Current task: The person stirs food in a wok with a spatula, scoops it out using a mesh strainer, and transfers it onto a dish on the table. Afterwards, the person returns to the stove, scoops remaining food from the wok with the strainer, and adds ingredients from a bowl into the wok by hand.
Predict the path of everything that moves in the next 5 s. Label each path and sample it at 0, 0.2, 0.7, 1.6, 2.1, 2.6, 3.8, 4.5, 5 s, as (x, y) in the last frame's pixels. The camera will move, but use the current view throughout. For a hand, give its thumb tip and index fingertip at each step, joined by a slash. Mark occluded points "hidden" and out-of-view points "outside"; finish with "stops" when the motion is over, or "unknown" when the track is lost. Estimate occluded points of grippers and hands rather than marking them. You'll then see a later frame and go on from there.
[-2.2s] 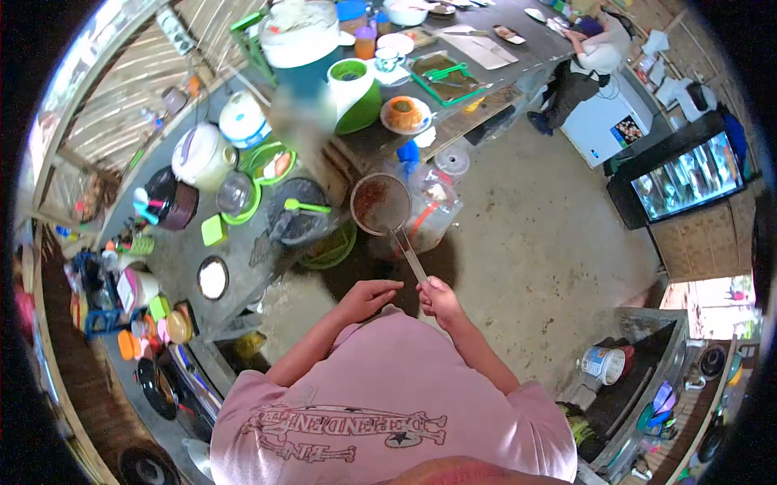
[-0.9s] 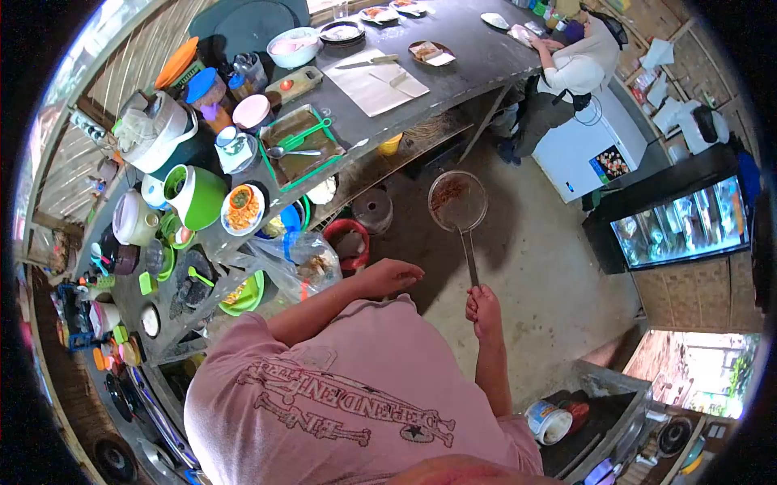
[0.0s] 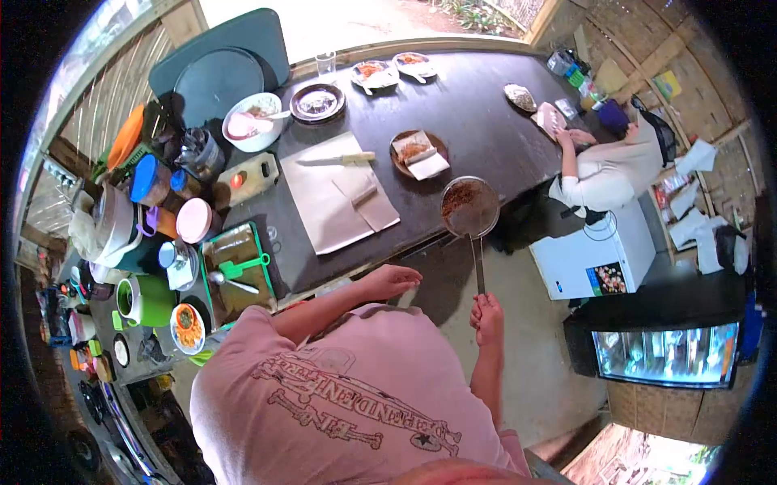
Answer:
metal mesh strainer: (471, 215) (473, 175) (438, 129) (430, 130) (428, 128) (425, 128) (424, 129) (425, 129) (428, 116)
left hand: (413, 282)/(419, 277) (417, 246)/(421, 243) (420, 203)/(421, 201) (417, 192)/(414, 190) (415, 189)/(412, 186) unknown
right hand: (481, 292)/(475, 296) (489, 249)/(484, 253) (488, 173)/(487, 176) (490, 150)/(487, 146) (488, 147)/(485, 143) (487, 146)/(483, 142) (486, 146)/(483, 142) (487, 146)/(483, 142) (489, 140)/(485, 137)

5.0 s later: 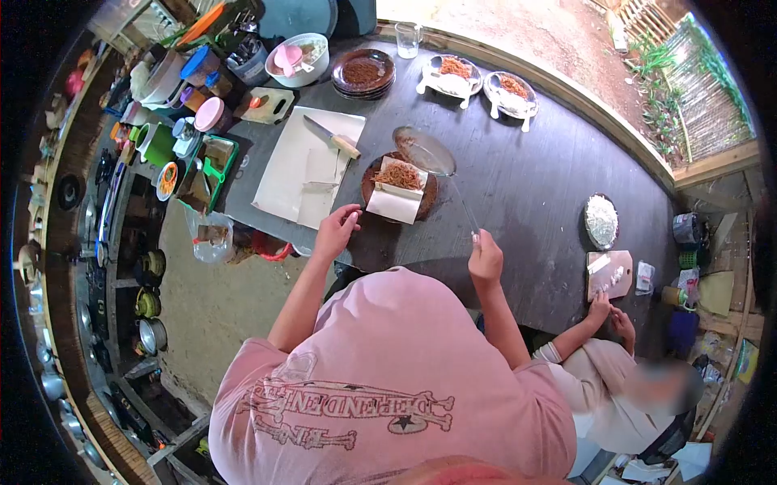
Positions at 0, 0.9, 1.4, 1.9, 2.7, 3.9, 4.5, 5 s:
metal mesh strainer: (429, 155) (295, 188) (183, 274) (146, 302) (106, 251) (86, 200) (85, 183) (88, 177)
left hand: (355, 212)/(358, 204) (310, 265)/(315, 258) (222, 327)/(226, 319) (183, 339)/(186, 332) (131, 302)/(134, 298) (95, 202)/(99, 200) (89, 198)/(91, 201) (89, 194)/(89, 198)
right hand: (479, 235)/(480, 227) (371, 249)/(368, 257) (235, 301)/(238, 307) (177, 309)/(180, 314) (122, 251)/(122, 255) (95, 204)/(96, 207) (101, 161)/(101, 156) (105, 158)/(107, 156)

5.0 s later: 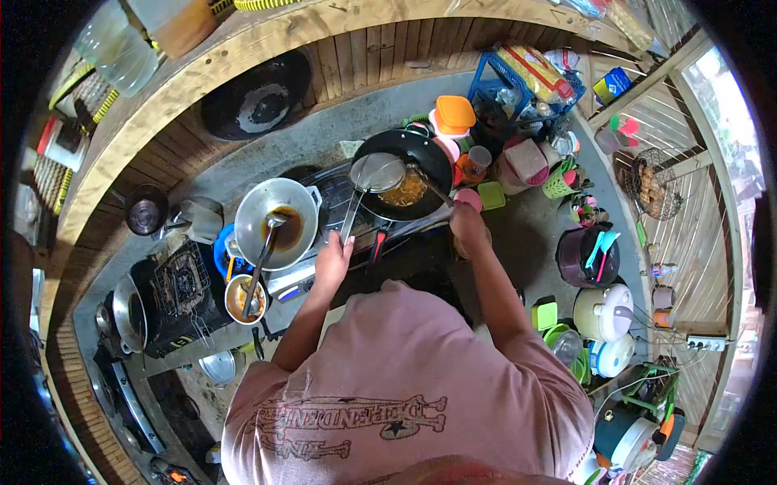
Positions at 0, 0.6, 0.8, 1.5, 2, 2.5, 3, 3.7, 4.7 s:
metal mesh strainer: (375, 176) (383, 166) (387, 166) (388, 164) (386, 166) (396, 170) (404, 183) (392, 166) (389, 171)
metal spatula with wooden handle: (431, 187) (439, 185) (435, 184) (436, 178) (431, 187) (452, 164) (439, 183) (451, 163) (432, 177)
left hand: (351, 237)/(339, 237) (370, 223)/(357, 223) (374, 222)/(361, 220) (374, 217)/(362, 215) (374, 219)/(362, 217) (377, 225)/(388, 226) (385, 233)/(399, 235) (370, 224)/(372, 226) (377, 218)/(365, 214)
right hand: (455, 209)/(457, 205) (463, 224)/(464, 208) (462, 224)/(463, 209) (461, 215)/(463, 201) (461, 219)/(461, 206) (484, 209)/(483, 193) (475, 208)/(471, 196) (491, 203)/(489, 189) (467, 217)/(465, 202)

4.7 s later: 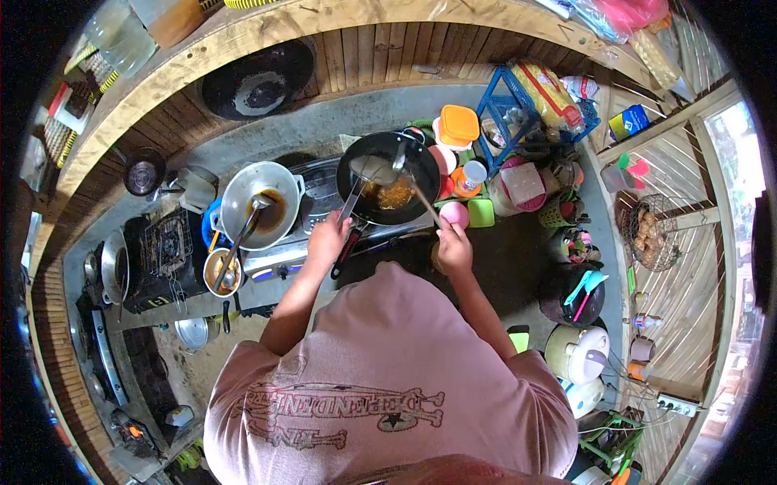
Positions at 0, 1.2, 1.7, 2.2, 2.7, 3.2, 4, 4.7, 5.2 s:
metal mesh strainer: (370, 172) (366, 169) (344, 162) (336, 162) (345, 159) (349, 158) (349, 174) stops
metal spatula with wooden handle: (415, 186) (439, 201) (437, 179) (396, 198) (430, 189) (406, 193) (424, 180) (450, 194) (443, 200)
left hand: (349, 217)/(340, 211) (335, 227)/(333, 224) (321, 232)/(330, 226) (313, 229)/(322, 225) (314, 223)/(324, 219) (319, 225)/(328, 220) (342, 248)/(348, 242) (351, 249)/(355, 242) (350, 248)/(354, 241)
right hand: (441, 231)/(442, 216) (464, 225)/(465, 217) (450, 196)/(453, 195) (433, 217)/(432, 214) (447, 218)/(448, 206) (433, 205)/(436, 210) (456, 185)/(453, 186) (481, 207)/(474, 200) (475, 210)/(468, 204)

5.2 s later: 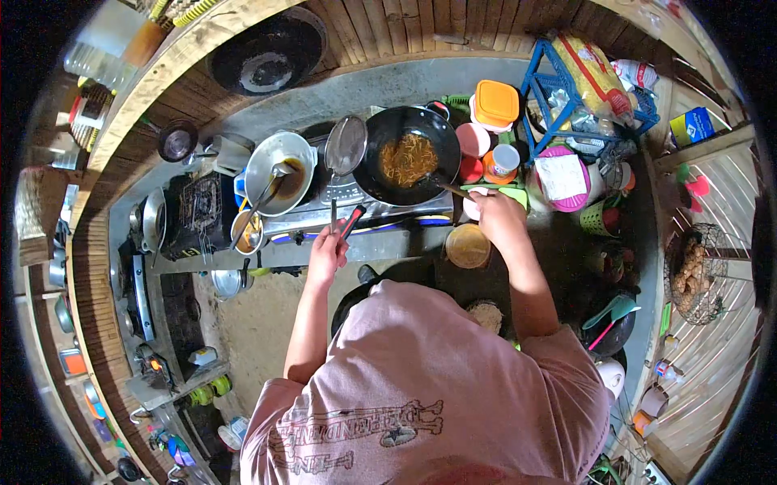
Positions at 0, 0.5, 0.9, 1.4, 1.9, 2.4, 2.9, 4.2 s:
metal mesh strainer: (345, 149) (340, 152) (331, 157) (318, 155) (268, 162) (217, 196) (240, 197) (381, 171)
metal spatula with wooden handle: (444, 186) (439, 186) (434, 185) (415, 194) (357, 177) (290, 175) (297, 185) (300, 190)
left hand: (336, 227)/(345, 220) (332, 230)/(343, 222) (329, 230)/(341, 221) (311, 225)/(324, 218) (272, 233)/(285, 224) (233, 255)/(242, 245) (245, 260)/(255, 252) (354, 212)/(345, 208)
right hand: (481, 202)/(475, 194) (478, 202)/(469, 188) (464, 207)/(461, 193) (441, 218)/(439, 205) (378, 209)/(376, 192) (309, 206)/(305, 188) (313, 214)/(309, 196) (423, 275)/(419, 271)

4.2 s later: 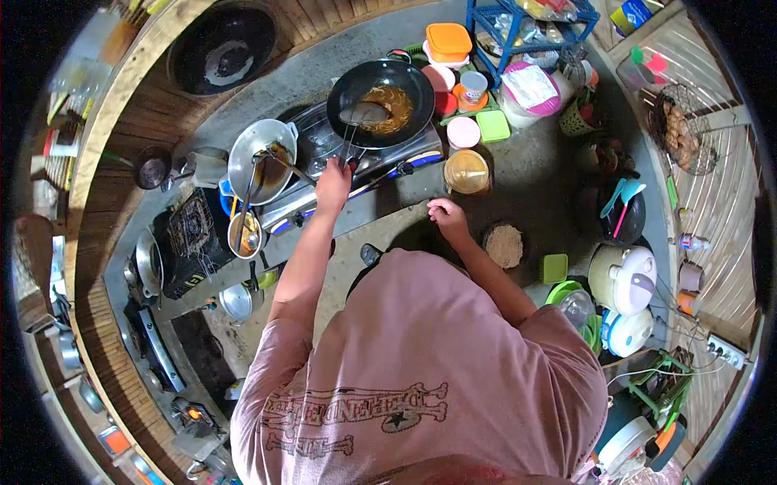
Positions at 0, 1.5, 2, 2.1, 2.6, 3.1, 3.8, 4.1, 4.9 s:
metal mesh strainer: (363, 118) (333, 91) (326, 93) (325, 93) (329, 91) (328, 91) (327, 92) (334, 92) (366, 115)
black wok with red handle: (380, 104) (343, 77) (334, 78) (333, 78) (338, 76) (337, 76) (337, 76) (345, 77) (374, 97)
left hand: (349, 164)/(338, 164) (333, 156)/(322, 170) (327, 156)/(317, 170) (326, 156)/(316, 170) (329, 155)/(319, 169) (328, 155)/(318, 169) (325, 156)/(318, 166) (335, 156)/(325, 170) (383, 171)/(372, 182)
right hand: (434, 205)/(429, 203) (406, 165)/(403, 169) (406, 165)/(405, 168) (406, 165)/(405, 168) (407, 165)/(404, 168) (407, 165)/(405, 168) (407, 165)/(405, 168) (408, 165)/(404, 172) (443, 208)/(439, 215)

